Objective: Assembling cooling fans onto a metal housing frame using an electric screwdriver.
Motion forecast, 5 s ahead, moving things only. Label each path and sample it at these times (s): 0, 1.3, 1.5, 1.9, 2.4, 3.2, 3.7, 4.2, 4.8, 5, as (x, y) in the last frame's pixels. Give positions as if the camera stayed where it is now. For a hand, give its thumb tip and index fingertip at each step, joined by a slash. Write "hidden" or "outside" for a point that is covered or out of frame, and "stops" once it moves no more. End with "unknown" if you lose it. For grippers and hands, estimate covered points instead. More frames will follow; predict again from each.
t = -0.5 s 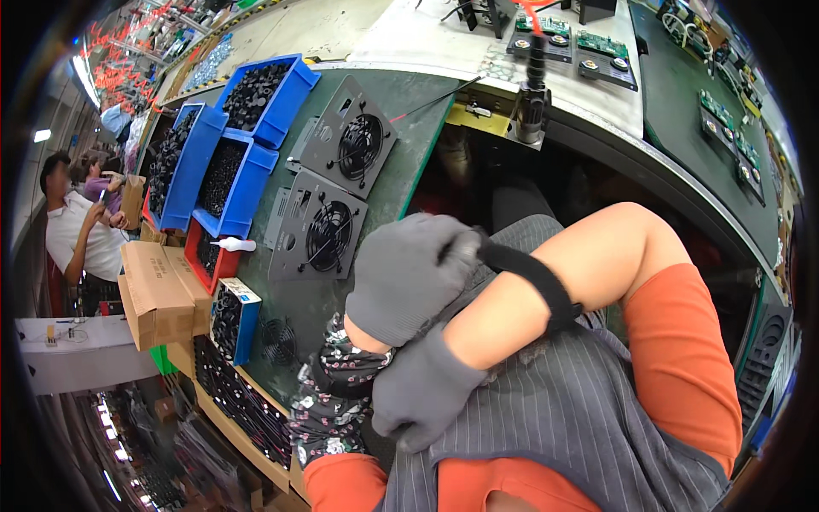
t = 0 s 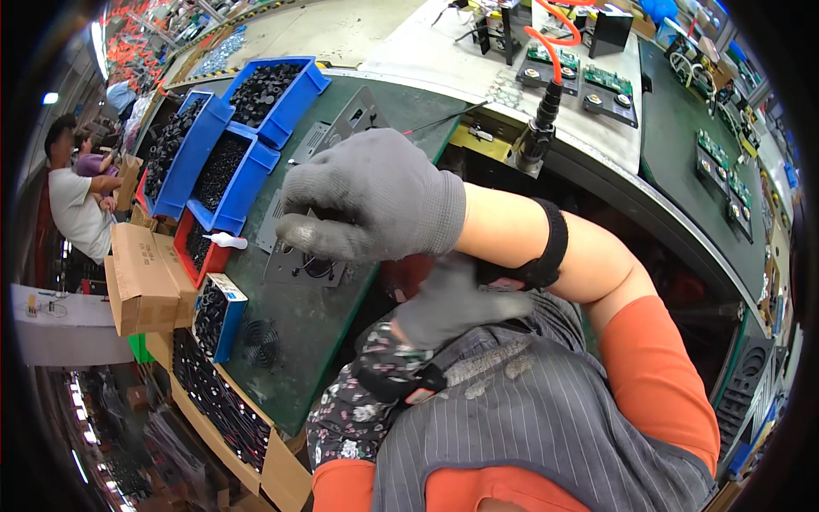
black wrist device with strap: (532, 266) (467, 278) (459, 275) hidden hidden hidden (456, 274) stops
black wrist device with strap: (407, 383) (385, 358) (366, 378) (362, 371) (370, 371) (386, 370) (416, 353) (373, 356) (452, 258) (478, 235)
left hand: (515, 293)/(507, 243) (475, 298)/(458, 283) (431, 283)/(434, 277) (365, 167)/(386, 162) (478, 251)/(474, 241) (500, 314)/(498, 306) (505, 328)/(500, 317) (445, 159)/(451, 147) (472, 212)/(467, 200) (487, 217)/(476, 201)
right hand: (295, 238)/(313, 216) (457, 236)/(451, 233) (448, 243)/(441, 239) (402, 347)/(390, 323) (385, 354)/(364, 330) (381, 295)/(381, 285) (402, 267)/(408, 259) (422, 338)/(417, 296) (470, 283)/(462, 252) (486, 261)/(479, 233)

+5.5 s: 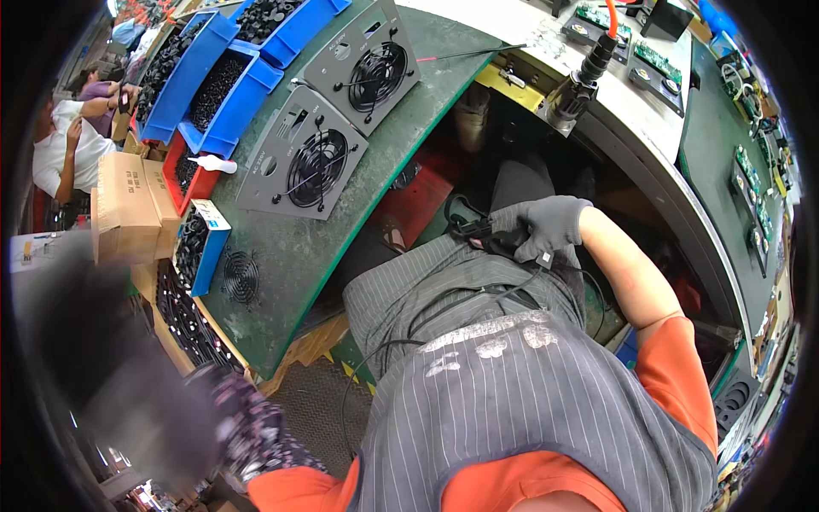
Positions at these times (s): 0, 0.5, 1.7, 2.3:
black wrist device with strap: (505, 238) (493, 219) stops
left hand: (208, 341)/(164, 280) (348, 394)/(357, 394) (455, 359)/(448, 326) (451, 353)/(447, 327)
right hand: (518, 249)/(517, 222) (599, 361)/(589, 359) (484, 348)/(479, 333) (484, 351)/(477, 328)

